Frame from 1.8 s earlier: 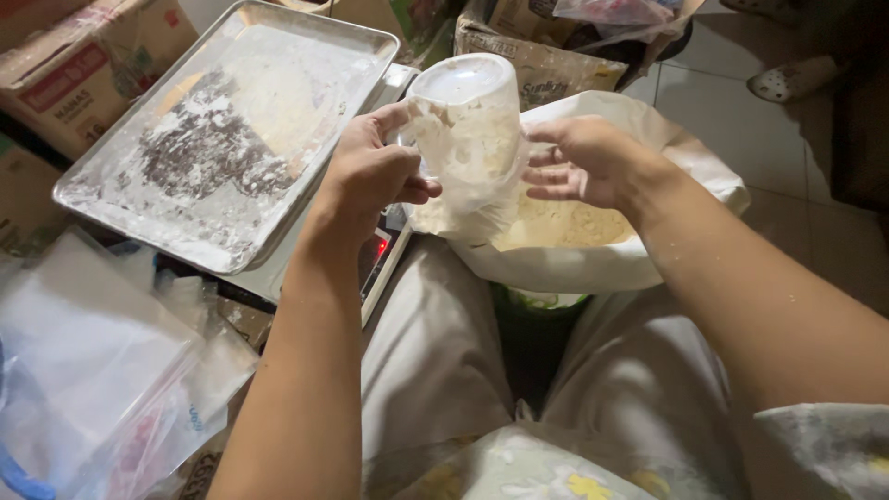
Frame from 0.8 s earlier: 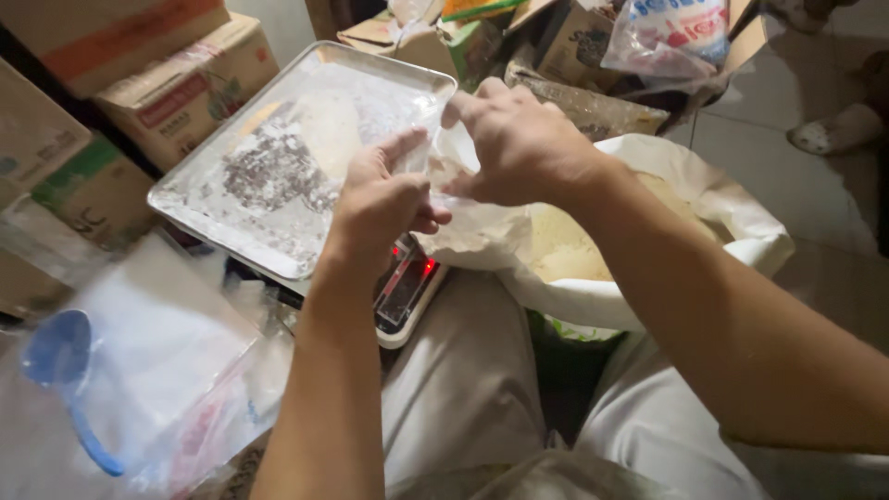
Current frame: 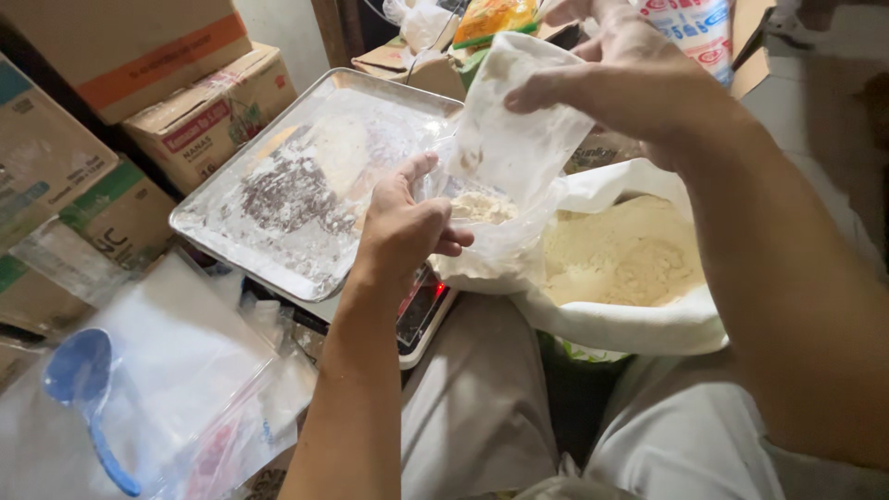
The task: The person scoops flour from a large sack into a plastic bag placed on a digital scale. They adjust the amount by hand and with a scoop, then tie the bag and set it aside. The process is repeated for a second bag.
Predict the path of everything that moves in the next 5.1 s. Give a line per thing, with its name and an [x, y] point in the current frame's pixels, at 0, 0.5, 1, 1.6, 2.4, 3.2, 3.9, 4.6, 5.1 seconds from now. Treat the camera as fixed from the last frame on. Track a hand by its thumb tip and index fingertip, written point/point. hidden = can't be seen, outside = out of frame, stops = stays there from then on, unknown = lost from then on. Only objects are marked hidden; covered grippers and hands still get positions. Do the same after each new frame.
translucent plastic scoop cup: [517, 122] [657, 95] [659, 210] [632, 224] [634, 232] [605, 291] [623, 277] [663, 156] [612, 96]
clear plastic bag of flour: [493, 239] [492, 218] [495, 212] [500, 214] [501, 219] stops
left hand: [440, 210]/[433, 159] [438, 210]/[433, 159] [443, 212]/[437, 158] [443, 223]/[436, 168] [444, 229]/[435, 178] [440, 235]/[429, 185] [448, 230]/[439, 177] [468, 190]/[461, 148] [484, 179]/[493, 142]
right hand: [522, 107]/[554, 23] [735, 50]/[698, 49] [636, 225]/[676, 167] [634, 218]/[645, 211] [623, 253]/[628, 194] [609, 287]/[614, 301] [662, 258]/[652, 252] [729, 130]/[724, 142] [668, 54]/[670, 61]

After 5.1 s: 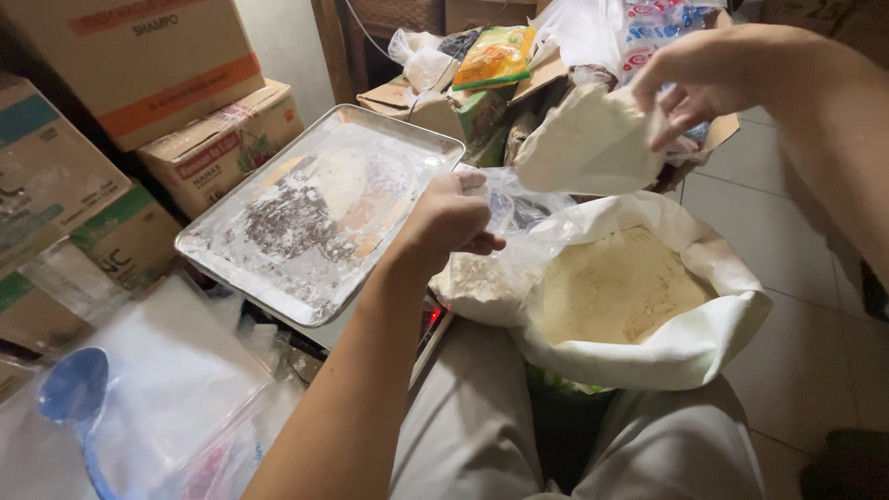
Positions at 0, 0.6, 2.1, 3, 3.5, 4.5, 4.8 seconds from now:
translucent plastic scoop cup: [594, 144] [508, 197] [481, 241] [528, 182] [601, 158] [634, 264] [612, 286]
clear plastic bag of flour: [493, 257] [486, 272] [486, 294] [485, 284] [491, 269] [499, 262] [494, 259]
left hand: [479, 215]/[487, 182] [473, 217]/[480, 180] [442, 255]/[449, 206] [431, 256]/[448, 204] [434, 257]/[449, 207] stops
right hand: [642, 111]/[644, 116] [495, 219]/[514, 144] [469, 262]/[481, 193] [528, 157]/[553, 131] [628, 121]/[616, 90] [633, 274]/[650, 224] [633, 289]/[632, 246]

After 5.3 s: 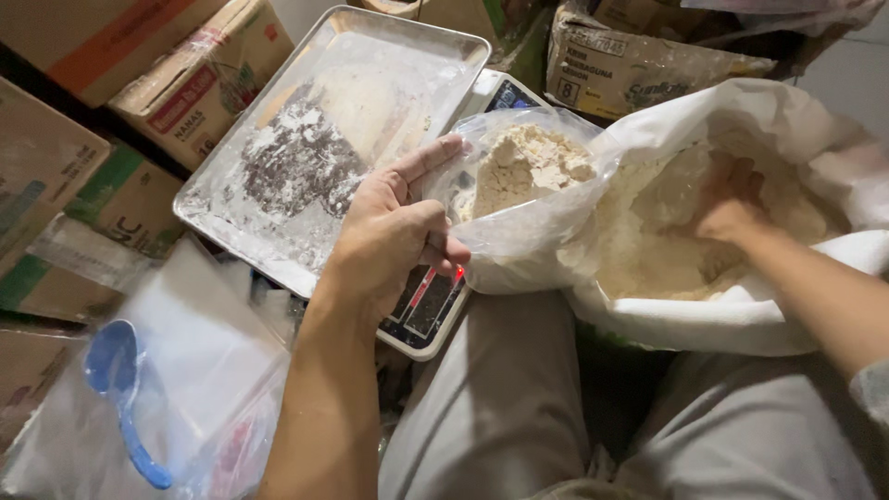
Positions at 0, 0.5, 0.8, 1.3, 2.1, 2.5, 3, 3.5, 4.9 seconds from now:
translucent plastic scoop cup: [672, 206] [660, 213] [645, 234] [633, 242] [632, 259] [632, 259] [632, 259] [632, 259] [670, 247]
left hand: [439, 221]/[460, 145] [443, 221]/[463, 148] [446, 222]/[454, 139] [447, 232]/[475, 156] [466, 180]/[449, 198] [430, 137]/[436, 146] [442, 182]/[466, 138] [443, 204]/[436, 123] [443, 219]/[468, 152]
right hand: [667, 227]/[716, 155] [654, 238]/[685, 187] [652, 261]/[671, 238] [634, 234]/[632, 216] [594, 124]/[572, 137] [592, 85]/[569, 111] [592, 163]/[555, 135] [659, 186]/[650, 166] [718, 235]/[703, 227]

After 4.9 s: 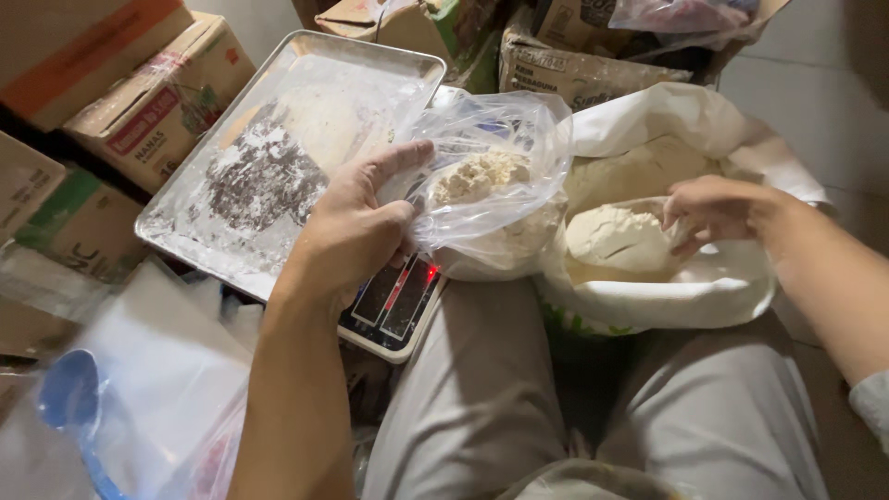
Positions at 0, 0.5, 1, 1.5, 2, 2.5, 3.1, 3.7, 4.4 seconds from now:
translucent plastic scoop cup: [625, 239] [643, 209] [677, 120] [590, 47] [489, 88] [507, 68] [514, 30] outside [567, 6]
left hand: [412, 214]/[431, 153] [417, 203]/[422, 136] [430, 165]/[427, 104] [439, 123]/[449, 82] [430, 129]/[444, 84] [426, 131]/[436, 85] [428, 140]/[437, 89] [425, 141]/[435, 87] [422, 145]/[436, 88]
right hand: [666, 224]/[653, 219] [694, 200]/[680, 189] [738, 79]/[728, 79] outside [468, 109]/outside [496, 94]/outside [509, 61]/outside outside outside

